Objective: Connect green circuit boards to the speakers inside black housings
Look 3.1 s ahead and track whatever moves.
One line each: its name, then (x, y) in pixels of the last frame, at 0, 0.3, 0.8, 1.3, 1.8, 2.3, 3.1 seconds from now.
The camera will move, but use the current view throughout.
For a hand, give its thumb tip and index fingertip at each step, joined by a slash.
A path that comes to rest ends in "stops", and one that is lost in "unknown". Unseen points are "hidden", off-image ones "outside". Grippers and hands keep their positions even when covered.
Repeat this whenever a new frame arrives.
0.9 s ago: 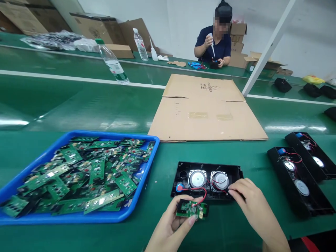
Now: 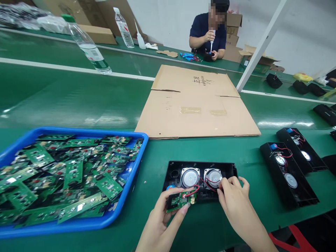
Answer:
green circuit board: (181, 201) (181, 203) (185, 195) (184, 187) (187, 184) (190, 189) (186, 188)
red and black speaker wire with connector: (211, 183) (210, 185) (205, 187) (201, 182) (200, 182) (200, 181) (204, 180)
left hand: (186, 201)/(184, 194) (187, 203)/(186, 196) (188, 198)/(189, 188) (188, 191)/(187, 180) (191, 188)/(190, 176) (190, 192)/(197, 179) (189, 190)/(189, 182)
right hand: (221, 187)/(219, 192) (219, 191)/(215, 196) (202, 192)/(195, 197) (200, 186)/(198, 192) (202, 183)/(197, 189) (200, 186)/(196, 192) (212, 177)/(215, 162)

